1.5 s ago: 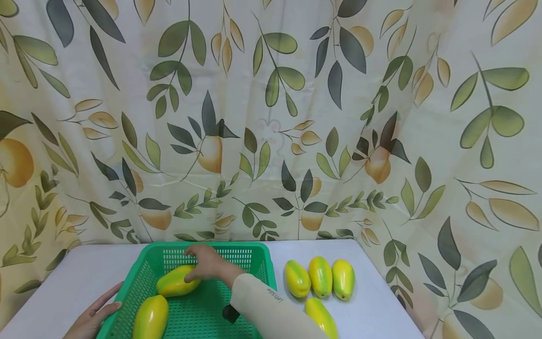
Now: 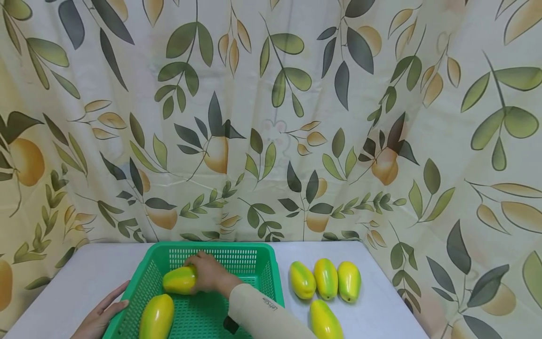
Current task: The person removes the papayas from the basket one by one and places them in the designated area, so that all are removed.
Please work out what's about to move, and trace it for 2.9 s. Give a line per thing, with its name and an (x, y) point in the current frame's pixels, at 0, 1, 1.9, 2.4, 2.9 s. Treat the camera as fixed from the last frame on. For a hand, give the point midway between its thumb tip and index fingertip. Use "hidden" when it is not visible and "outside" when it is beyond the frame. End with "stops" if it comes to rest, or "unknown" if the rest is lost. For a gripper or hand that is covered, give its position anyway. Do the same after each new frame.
yellow-green papaya: (185, 281) (187, 280) (195, 285) (201, 285) (204, 285)
right hand: (197, 278) (201, 277) (210, 282) (215, 282) (219, 283)

